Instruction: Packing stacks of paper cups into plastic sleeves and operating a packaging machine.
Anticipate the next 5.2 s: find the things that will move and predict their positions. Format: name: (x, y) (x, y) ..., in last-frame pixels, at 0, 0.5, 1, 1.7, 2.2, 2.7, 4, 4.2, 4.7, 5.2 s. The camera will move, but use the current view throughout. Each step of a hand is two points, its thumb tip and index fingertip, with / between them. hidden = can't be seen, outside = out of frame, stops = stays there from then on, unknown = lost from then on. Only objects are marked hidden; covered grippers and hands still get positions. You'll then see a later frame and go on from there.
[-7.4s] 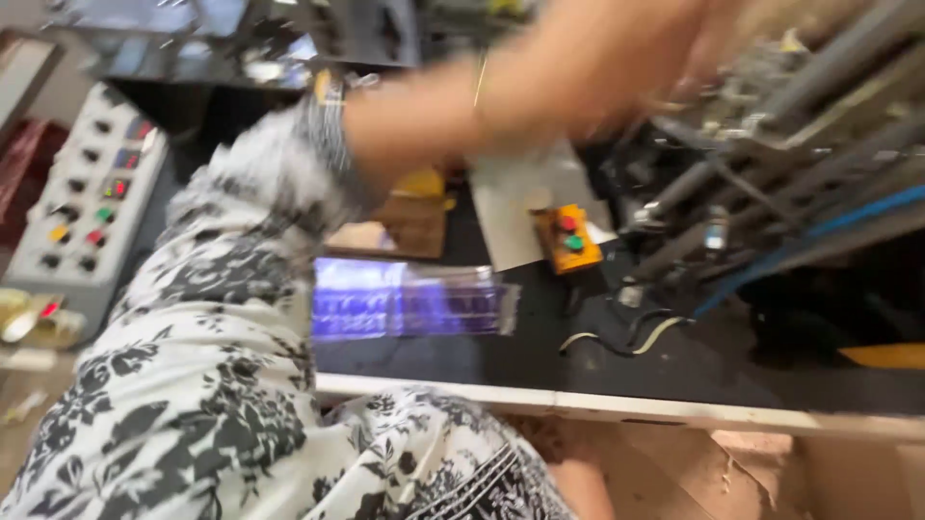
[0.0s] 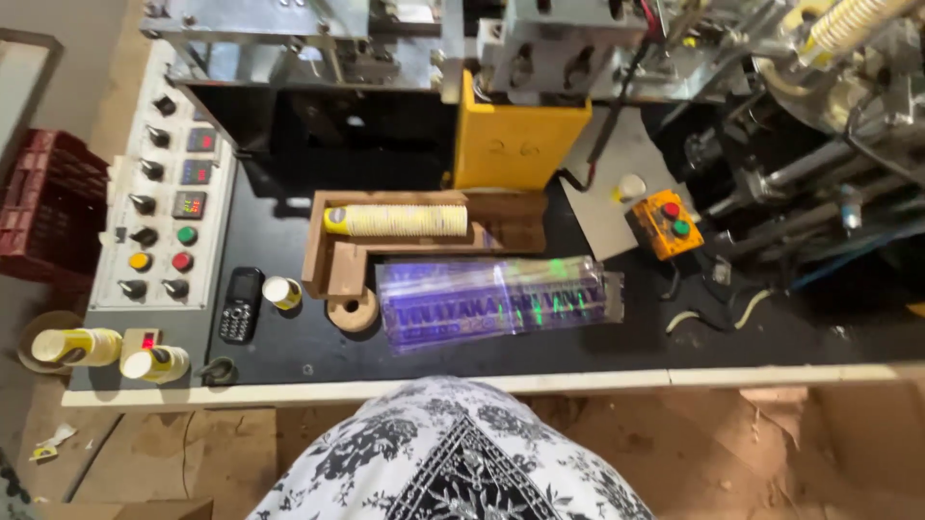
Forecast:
long stack of yellow paper cups: (396, 221) (396, 221) (396, 221) (396, 221) (396, 221) (396, 221) (391, 213) stops
short stack of yellow paper cups: (848, 20) (848, 20) (848, 20) outside outside hidden (447, 219) hidden hidden hidden
single yellow paper cup: hidden hidden hidden hidden hidden hidden hidden (470, 209) (450, 254) (450, 254)

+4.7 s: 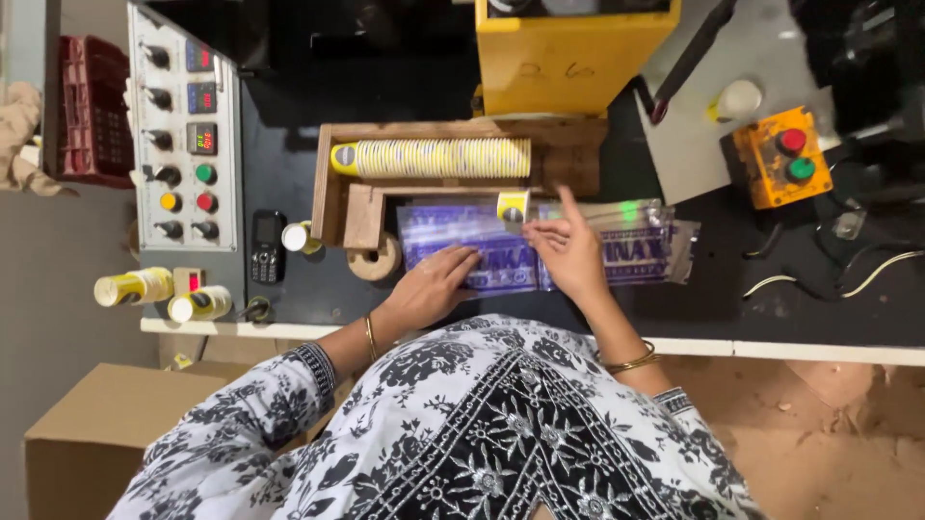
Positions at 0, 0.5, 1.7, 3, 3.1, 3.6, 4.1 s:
clear plastic sleeve with purple print: hidden (551, 251) (544, 224) (460, 212) (447, 213) (464, 234) (569, 300)
left hand: (472, 289)/(477, 255) (475, 284)/(475, 258) (524, 235)/(535, 199) (344, 200)/(367, 180) (299, 206)/(309, 173) (250, 201)/(265, 203) (394, 273)/(390, 281)
right hand: (533, 235)/(547, 205) (544, 275)/(543, 260) (541, 204)/(552, 198) (603, 219)/(578, 190) (635, 221)/(609, 187) (723, 236)/(711, 228) (792, 288)/(762, 294)

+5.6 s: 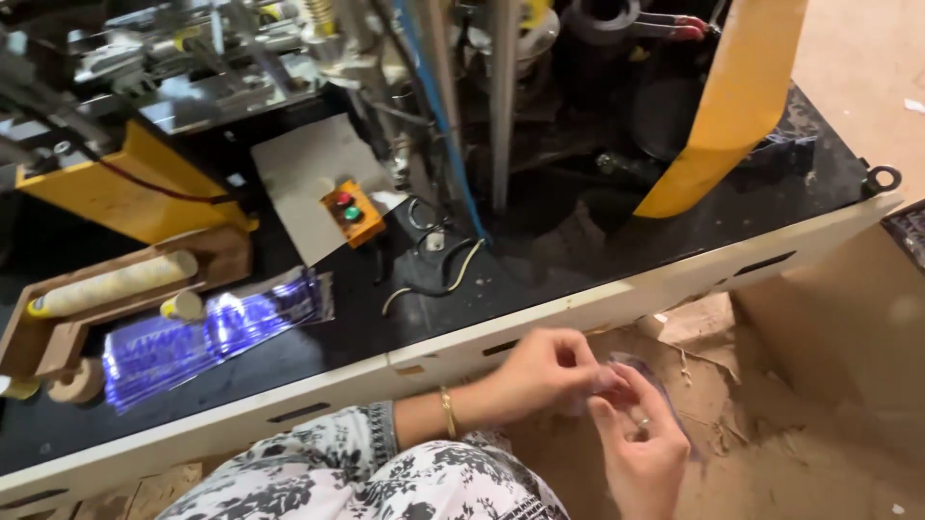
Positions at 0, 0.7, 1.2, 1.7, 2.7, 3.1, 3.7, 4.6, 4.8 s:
long stack of yellow paper cups: (113, 286) (113, 286) (113, 286) (113, 286) (113, 286) (113, 286) (113, 286) (136, 274) (161, 277)
clear plastic sleeve with purple print: (636, 393) (692, 363) (637, 362) (391, 451) (127, 448) (72, 384) (79, 379) (301, 353) (263, 330)
left hand: (603, 369)/(585, 379) (694, 357)/(708, 338) (612, 332)/(609, 325) (349, 461)/(339, 446) (99, 410)/(90, 408) (53, 366)/(29, 335) (79, 342)/(62, 339) (75, 309)/(72, 285) (74, 311)/(73, 285)
right hand: (608, 389)/(620, 372) (704, 356)/(710, 340) (661, 354)/(652, 350) (353, 427)/(330, 386) (137, 418)/(111, 423) (112, 352)/(97, 328) (103, 337)/(90, 337) (286, 261)/(293, 258) (241, 272)/(244, 270)

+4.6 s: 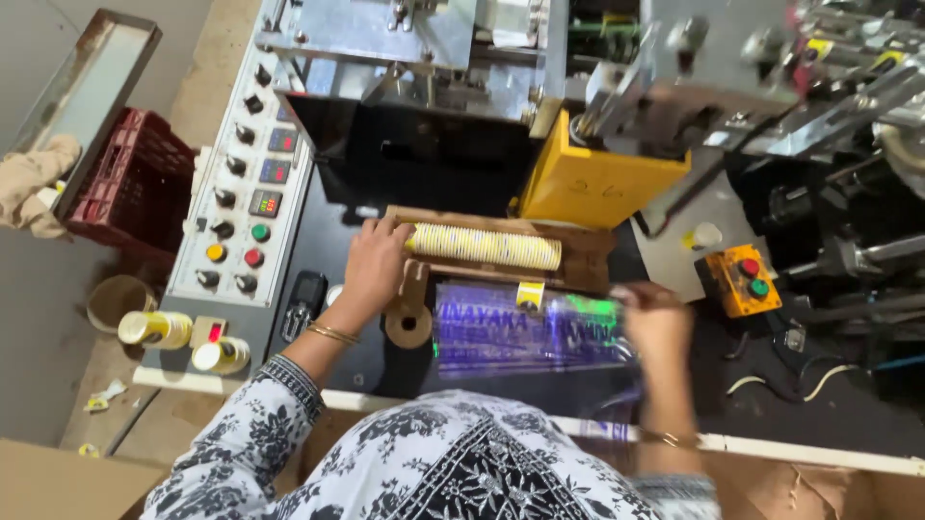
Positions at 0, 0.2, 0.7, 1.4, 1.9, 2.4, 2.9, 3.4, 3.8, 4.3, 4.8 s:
long stack of yellow paper cups: (481, 246) (475, 248) (467, 281) (486, 371) (535, 438) (595, 471) (645, 494) outside outside outside outside
clear plastic sleeve with purple print: (614, 390) (550, 339) (560, 361) (650, 327) (653, 346) (679, 324) (755, 380) outside outside outside outside
left hand: (402, 253)/(410, 228) (394, 252)/(401, 224) (406, 243)/(414, 208) (521, 250)/(544, 219) (603, 336)/(638, 304) (679, 411)/(704, 330) (703, 418)/(704, 374) outside outside outside outside
right hand: (626, 292)/(625, 288) (541, 270)/(540, 267) (571, 347)/(566, 351) (702, 285)/(697, 271) (675, 289)/(691, 293) (785, 309)/(822, 320) (801, 466)/(814, 494) outside outside outside outside

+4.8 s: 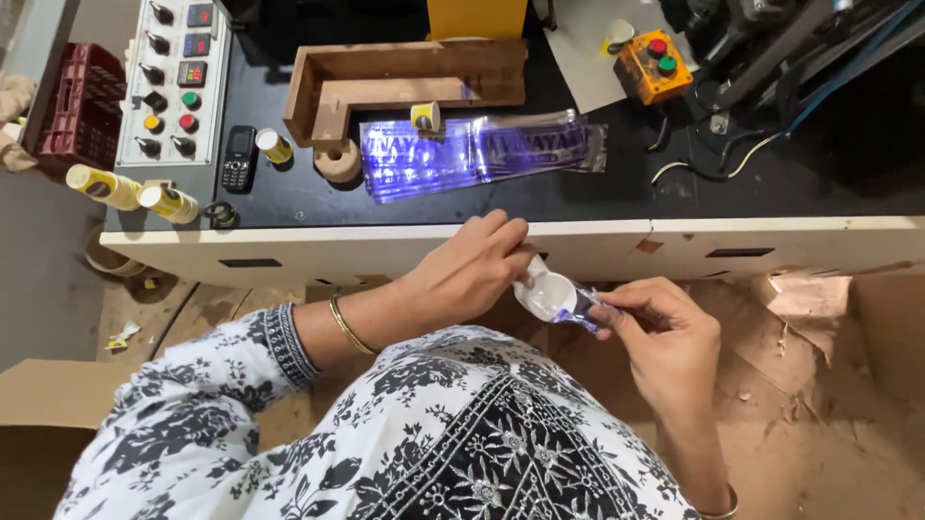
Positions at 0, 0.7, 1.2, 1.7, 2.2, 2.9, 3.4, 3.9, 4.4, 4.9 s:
long stack of yellow paper cups: (549, 296) (542, 310) (506, 298) (536, 319) (520, 311) (502, 301) (500, 298) (504, 257) (495, 287) (517, 287)
clear plastic sleeve with purple print: (564, 306) (549, 319) (506, 298) (536, 319) (520, 311) (502, 301) (500, 298) (505, 252) (497, 279) (517, 284)
left hand: (517, 279)/(530, 260) (518, 289)/(518, 286) (513, 254)/(523, 274) (533, 305)/(536, 300) (524, 277)/(527, 265) (500, 272)/(507, 271) (504, 277)/(514, 277) (498, 248)/(501, 233) (483, 267)/(497, 231) (479, 255)/(485, 247)
right hand: (605, 307)/(606, 296) (574, 294)/(577, 291) (538, 328)/(532, 323) (554, 288)/(557, 281) (531, 297)/(542, 296) (521, 282)/(517, 271) (525, 272)/(523, 263) (517, 274)/(520, 265) (526, 265)/(527, 260) (555, 259)/(549, 253)

